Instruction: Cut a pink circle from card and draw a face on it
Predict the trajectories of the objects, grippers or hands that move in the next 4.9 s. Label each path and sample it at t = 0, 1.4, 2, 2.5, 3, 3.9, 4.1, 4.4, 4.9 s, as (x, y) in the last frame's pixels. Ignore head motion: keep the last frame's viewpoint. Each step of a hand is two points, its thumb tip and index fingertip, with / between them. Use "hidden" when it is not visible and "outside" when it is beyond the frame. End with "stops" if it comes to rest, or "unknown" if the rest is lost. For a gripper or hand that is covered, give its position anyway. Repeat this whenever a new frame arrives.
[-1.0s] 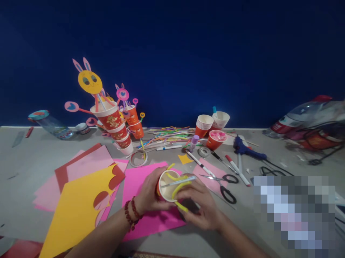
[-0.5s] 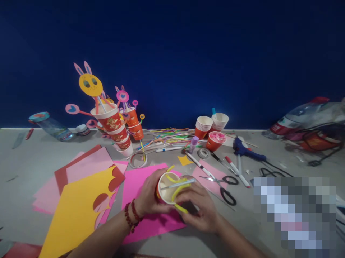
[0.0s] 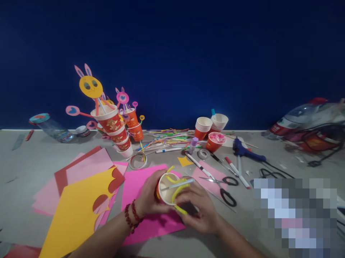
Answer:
left hand: (173, 212)/(166, 171) (174, 201)/(164, 170) (173, 202)/(166, 171) (174, 204)/(166, 171) (174, 201)/(165, 170) (174, 203)/(165, 170) (173, 204)/(165, 170) (174, 205)/(165, 169) (172, 208)/(165, 170)
right hand: (179, 208)/(177, 206) (179, 202)/(176, 199) (178, 203)/(177, 202) (177, 203)/(177, 203) (177, 203)/(177, 202) (175, 204)/(178, 202) (175, 204)/(177, 201) (174, 203)/(176, 198) (174, 205)/(176, 202)

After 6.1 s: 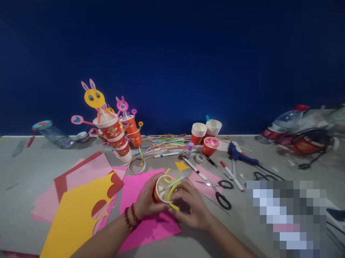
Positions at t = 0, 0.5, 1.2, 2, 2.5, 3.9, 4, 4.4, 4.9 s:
red paper cup with yellow straws: (164, 189) (164, 189) (160, 203) (170, 185) (149, 170) (148, 160) stops
bright pink card sheet: (147, 209) (147, 209) (147, 209) (147, 209) (146, 210) (142, 219) (142, 219) (142, 221) (152, 217)
left hand: (168, 210)/(162, 175) (167, 210)/(162, 175) (145, 183)/(171, 203) (167, 185)/(168, 170) (150, 165)/(149, 163) (146, 158)/(138, 148) (146, 159)/(139, 149) (142, 185)/(146, 174) (168, 244)/(174, 204)
right hand: (169, 208)/(171, 204) (169, 208)/(171, 202) (171, 208)/(172, 177) (175, 191)/(181, 165) (164, 217)/(162, 200) (164, 216)/(163, 208) (165, 215)/(163, 207) (177, 189)/(171, 187) (176, 193)/(172, 190)

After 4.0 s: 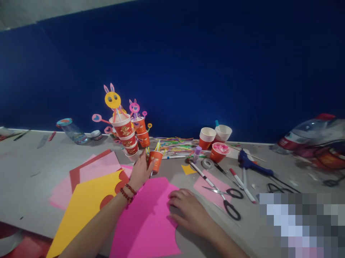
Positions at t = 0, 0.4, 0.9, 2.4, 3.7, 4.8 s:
bright pink card sheet: (147, 217) (147, 219) (156, 217) stops
small clear tape roll: (207, 164) (207, 164) (207, 164) (185, 194) (186, 192) (186, 191)
left hand: (153, 160)/(147, 149) (149, 183)/(153, 174) (171, 246)/(179, 206) (184, 205)/(183, 186) (184, 200)/(185, 186) (184, 200)/(184, 185)
right hand: (169, 216)/(168, 208) (182, 191)/(177, 189) (181, 195)/(177, 192) (190, 204)/(186, 186) stops

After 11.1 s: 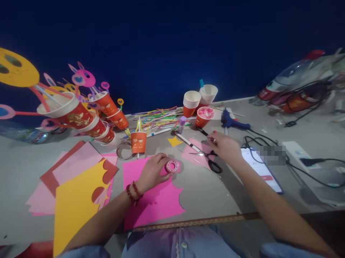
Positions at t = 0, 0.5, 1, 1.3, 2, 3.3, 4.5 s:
black and clear pen: (211, 138) (209, 141) (200, 162) (198, 154) (187, 169) hidden (191, 155)
left hand: (171, 172)/(172, 161) (172, 173)/(171, 161) (171, 172)/(172, 161) (172, 173)/(172, 161) (172, 172)/(173, 162) (156, 155)/(154, 159) (176, 172)/(174, 161)
right hand: (208, 142)/(208, 142) (210, 144)/(209, 142) (190, 157)/(190, 157) (191, 153)/(189, 155) (182, 171)/(174, 166) unknown

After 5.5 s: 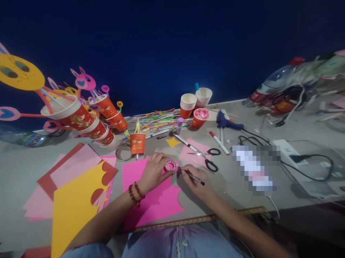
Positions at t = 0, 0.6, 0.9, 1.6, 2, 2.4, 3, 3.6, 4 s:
black and clear pen: (192, 176) (184, 188) (182, 189) (182, 191) (179, 191) (191, 187) (179, 176) (178, 170) (178, 172)
left hand: (175, 171)/(173, 161) (176, 171)/(172, 161) (175, 171)/(172, 161) (175, 170)/(172, 162) (174, 170)/(172, 162) (175, 171)/(172, 162) (169, 169)/(172, 162) (173, 178)/(172, 161) (178, 194)/(176, 174)
right hand: (183, 171)/(182, 175) (185, 186)/(179, 187) (181, 183)/(177, 186) (178, 186)/(173, 189) (176, 185)/(170, 186) (187, 182)/(182, 185) (177, 175)/(169, 166) (176, 169)/(169, 162) (178, 169)/(168, 160)

